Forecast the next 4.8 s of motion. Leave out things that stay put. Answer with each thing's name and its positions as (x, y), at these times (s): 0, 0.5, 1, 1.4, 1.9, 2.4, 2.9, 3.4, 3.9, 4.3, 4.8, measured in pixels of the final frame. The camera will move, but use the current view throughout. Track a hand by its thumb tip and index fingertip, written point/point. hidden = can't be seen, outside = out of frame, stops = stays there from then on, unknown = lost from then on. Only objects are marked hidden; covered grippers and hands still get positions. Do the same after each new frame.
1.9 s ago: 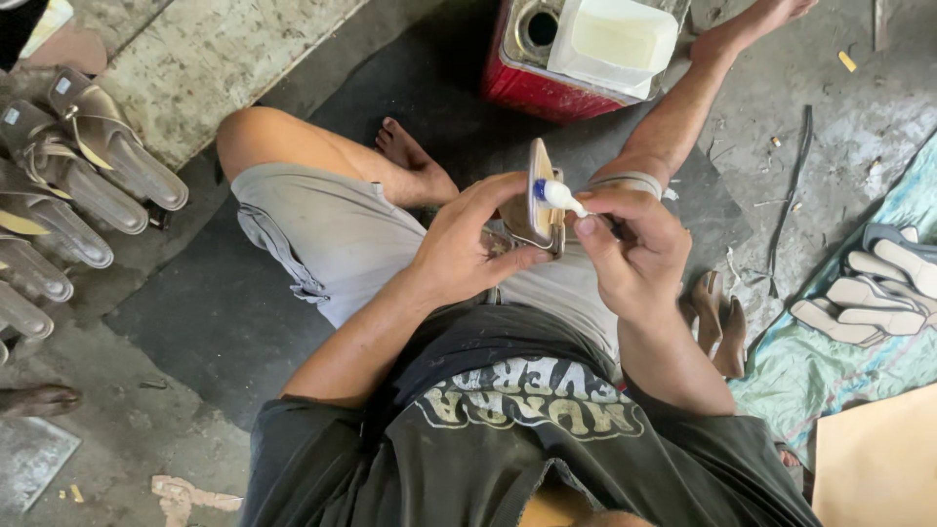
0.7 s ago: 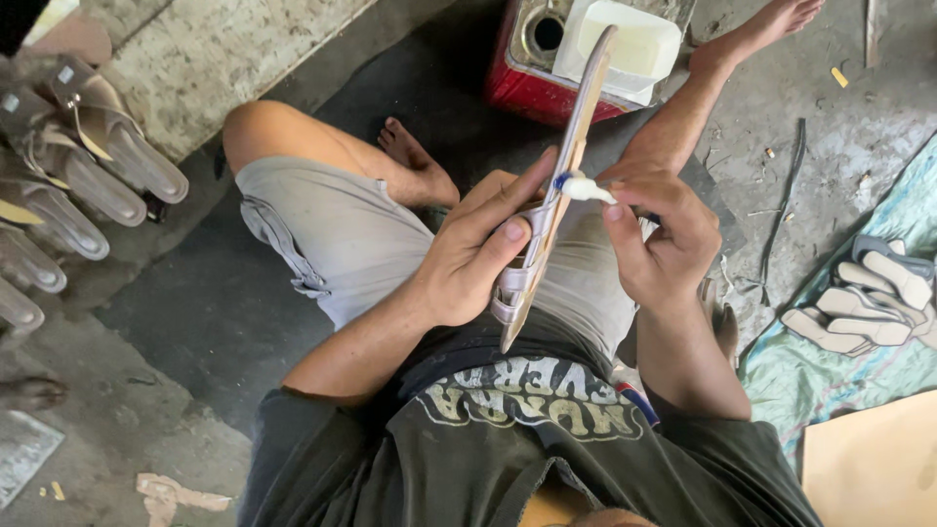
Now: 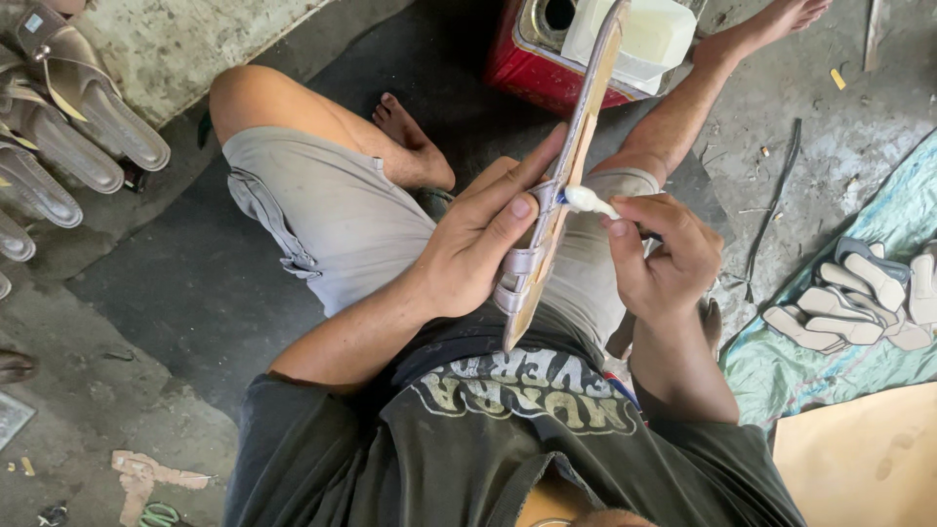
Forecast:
blue and white toothbrush: (613, 215) (589, 247) (600, 239) (591, 251) (590, 245) (630, 135) (652, 41) (662, 5) (591, 130) (615, 126) (607, 140)
mauve multi-strap sandal with tan underside: (564, 176) (558, 170) (555, 170) (552, 161) (561, 169) (530, 151) (548, 215) (532, 84) outside outside outside
left hand: (532, 200)/(557, 133) (529, 184)/(547, 122) (522, 174)/(542, 118) (517, 166)/(539, 111) (523, 164)/(553, 113) (494, 166)/(533, 120) (522, 188)/(533, 90) (505, 54)/outside outside outside (189, 31)/outside
right hand: (617, 214)/(624, 203) (589, 240)/(601, 237) (601, 235)/(609, 226) (588, 247)/(597, 241) (591, 244)/(598, 231) (595, 155)/(585, 147) (618, 120)/(606, 97) (643, 9)/(621, 20) (552, 153)/(575, 157) (573, 146)/(593, 153) (583, 161)/(581, 162)

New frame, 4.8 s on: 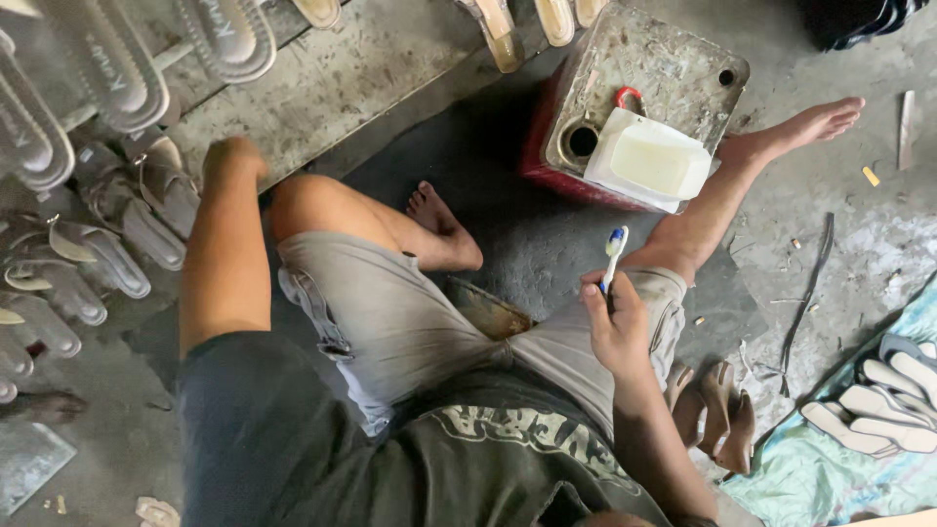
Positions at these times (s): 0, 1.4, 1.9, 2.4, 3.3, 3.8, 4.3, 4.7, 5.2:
blue and white toothbrush: (611, 269) (718, 299) (725, 284) (723, 284) (683, 290) (661, 294) (607, 359) (613, 362) (602, 379)
mauve wide-strap thong sandal: (173, 198) (643, 218) (635, 233) (633, 227) (494, 265) (523, 251) (554, 264) (553, 264) (558, 277)
left hand: (261, 170)/(245, 139) (445, 28)/(424, 5) outside outside (508, 347)/(470, 266) (545, 353)/(517, 296) (562, 380)/(556, 364) (570, 383)/(555, 373) (569, 400)/(554, 391)
right hand: (589, 289)/(588, 287) (634, 305)/(664, 313) (643, 295)/(673, 299) (641, 294)/(671, 298) unknown

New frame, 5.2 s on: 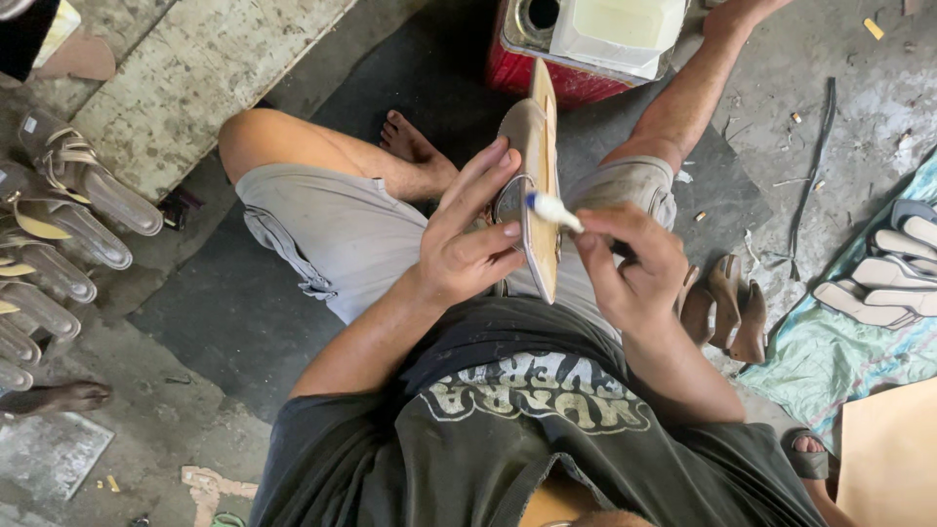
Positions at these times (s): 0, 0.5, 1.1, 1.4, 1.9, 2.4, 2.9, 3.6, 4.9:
blue and white toothbrush: (577, 225) (587, 233) (595, 245) (603, 234) (613, 247) (715, 84) (654, 142) (586, 207) (595, 212)
mauve wide-strap thong sandal: (539, 179) (553, 212) (551, 218) (560, 252) (567, 285) (521, 271) (505, 228) (538, 217) (547, 241)
left hand: (545, 253)/(520, 222) (548, 278)/(527, 207) (556, 296)/(529, 171) (555, 316)/(544, 184) (544, 315)/(557, 186) (469, 202)/(525, 172) (486, 217)/(455, 141) (525, 234)/(485, 120) (534, 253)/(506, 139)
right hand: (589, 229)/(592, 217) (595, 236)/(602, 227) (600, 241)/(609, 234) (609, 226)/(618, 221) (620, 234)/(630, 228) (696, 112)/(694, 93) (676, 22)/(672, 18) (594, 209)/(598, 201) (601, 216)/(608, 205)

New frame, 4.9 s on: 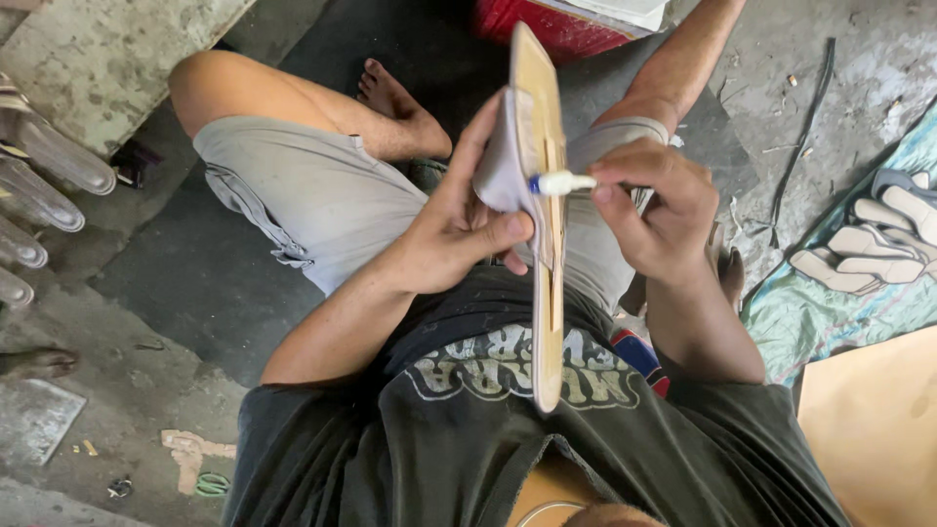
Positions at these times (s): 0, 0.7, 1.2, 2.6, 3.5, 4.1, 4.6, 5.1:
blue and white toothbrush: (591, 181) (599, 214) (603, 243) hidden (545, 192) (540, 241) (599, 140) (594, 121)
mauve wide-strap thong sandal: (539, 212) (492, 155) (480, 141) (460, 122) (491, 145) (480, 137) (517, 145) (512, 184)
left hand: (525, 226)/(497, 97) (507, 187)/(416, 79) (480, 162)/(385, 62) (494, 171)/(440, 85) (504, 183)/(469, 176) (490, 160)/(462, 141) (501, 232)/(502, 133) (475, 238)/(502, 155)
right hand: (597, 186)/(605, 174) (613, 213)/(618, 203) (608, 241)/(616, 230) outside (556, 200)/(554, 186) (543, 242)/(548, 234) (606, 158)/(614, 143) (601, 135)/(609, 123)

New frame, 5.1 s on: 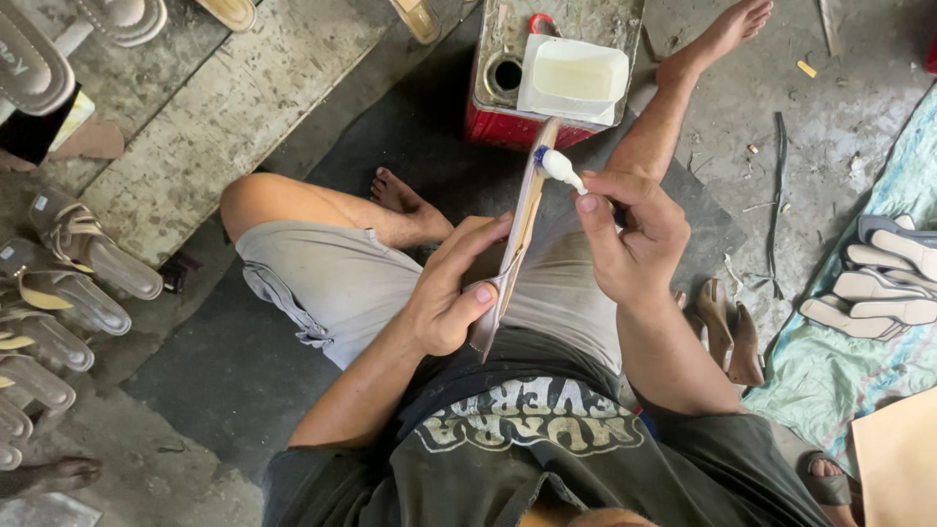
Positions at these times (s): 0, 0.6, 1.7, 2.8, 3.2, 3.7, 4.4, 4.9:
blue and white toothbrush: (580, 186) (567, 222) (538, 291) (595, 144) (624, 73) (611, 27) (623, 88) (617, 102)
mauve wide-strap thong sandal: (517, 242) (518, 228) (493, 211) (499, 209) (552, 207) (542, 111) outside (340, 1)
left hand: (491, 289)/(507, 219) (485, 266)/(501, 192) (448, 218)/(465, 161) (455, 231)/(448, 155) (477, 215)/(406, 151) (521, 194)/(468, 64) outside outside
right hand: (587, 196)/(592, 186) (568, 221)/(576, 215) (547, 279)/(547, 277) (581, 167)/(567, 168) (623, 154)/(590, 137) (565, 85)/(558, 60) (580, 125)/(589, 127) (569, 138)/(585, 138)

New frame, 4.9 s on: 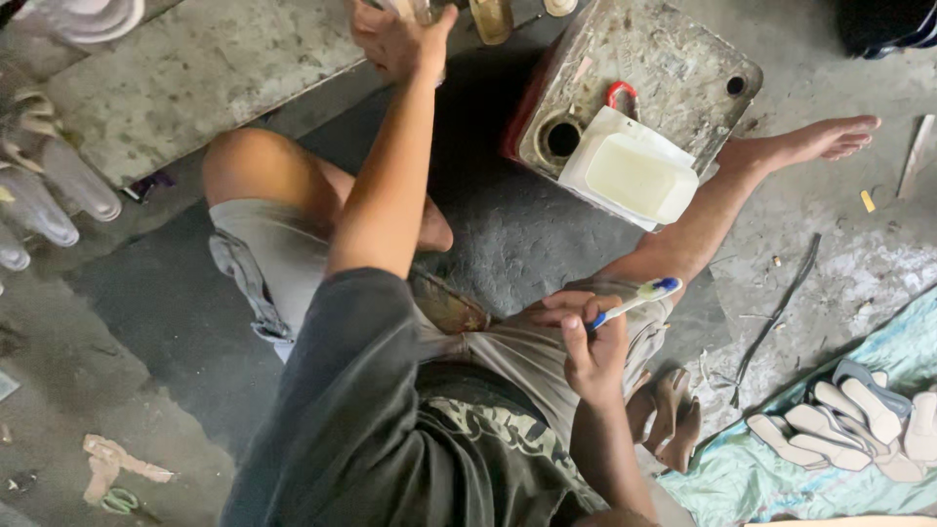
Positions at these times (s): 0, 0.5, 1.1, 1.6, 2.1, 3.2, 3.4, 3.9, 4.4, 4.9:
blue and white toothbrush: (631, 305) (625, 330) (594, 327) (543, 312) (641, 362) (705, 288) (604, 353) (586, 377) (577, 417) (568, 426)
mauve wide-strap thong sandal: (410, 15) (456, 75) stops
mauve sandal with thin crossed straps: (66, 161) (66, 161) (66, 161) (191, 167) (543, 309) (506, 320) (538, 330) (541, 334) (546, 345) (553, 386)
left hand: outside (294, 274)/(306, 281) (134, 200)/(98, 178) (184, 311)/(153, 282) (460, 298)/(499, 234) (518, 374)/(486, 286) (527, 379)/(508, 345) (528, 393)/(516, 372) (531, 408)/(517, 385) (533, 438)/(523, 403)
right hand: (573, 316)/(588, 315) (563, 335)/(582, 331) (542, 331)/(555, 332) (493, 330)/(514, 328) (554, 398)/(588, 393) (723, 314)/(723, 299) (621, 372)/(625, 359) (593, 389)/(601, 384) (588, 417)/(592, 413) (577, 429)/(586, 426)

